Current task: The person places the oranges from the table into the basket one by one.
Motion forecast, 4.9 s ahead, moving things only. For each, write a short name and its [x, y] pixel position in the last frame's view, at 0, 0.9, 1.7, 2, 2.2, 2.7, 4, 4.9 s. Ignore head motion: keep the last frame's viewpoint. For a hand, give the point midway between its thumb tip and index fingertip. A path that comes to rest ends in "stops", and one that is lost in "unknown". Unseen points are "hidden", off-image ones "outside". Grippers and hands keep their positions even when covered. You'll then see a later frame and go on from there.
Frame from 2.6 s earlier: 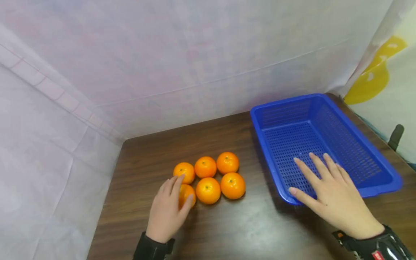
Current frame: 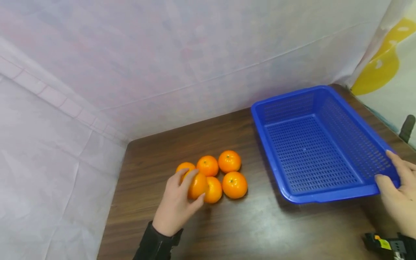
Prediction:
orange: [196, 186] [234, 174] [281, 166] [300, 169] [307, 170] [308, 173] [306, 179] [304, 182]
left hand: [199, 183] [239, 173] [286, 169] [305, 172] [311, 174] [313, 176] [312, 183] [316, 175]

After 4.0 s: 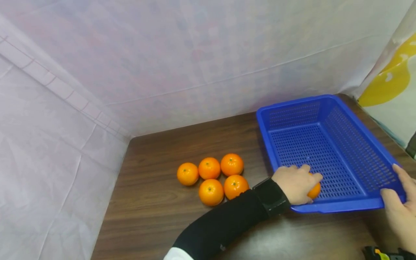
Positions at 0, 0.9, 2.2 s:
left hand: [315, 192] [319, 183] [256, 176]

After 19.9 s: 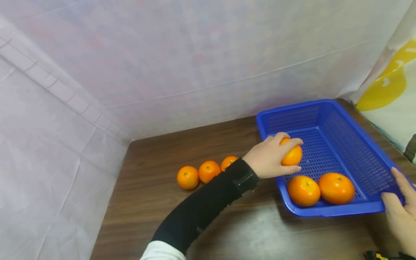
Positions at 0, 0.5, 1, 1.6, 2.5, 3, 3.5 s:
orange: [290, 152] [294, 156] [294, 157] [295, 161] [295, 164] stops
left hand: [299, 155] [303, 160] [302, 162] [305, 164] [306, 166] [308, 165] [310, 158]

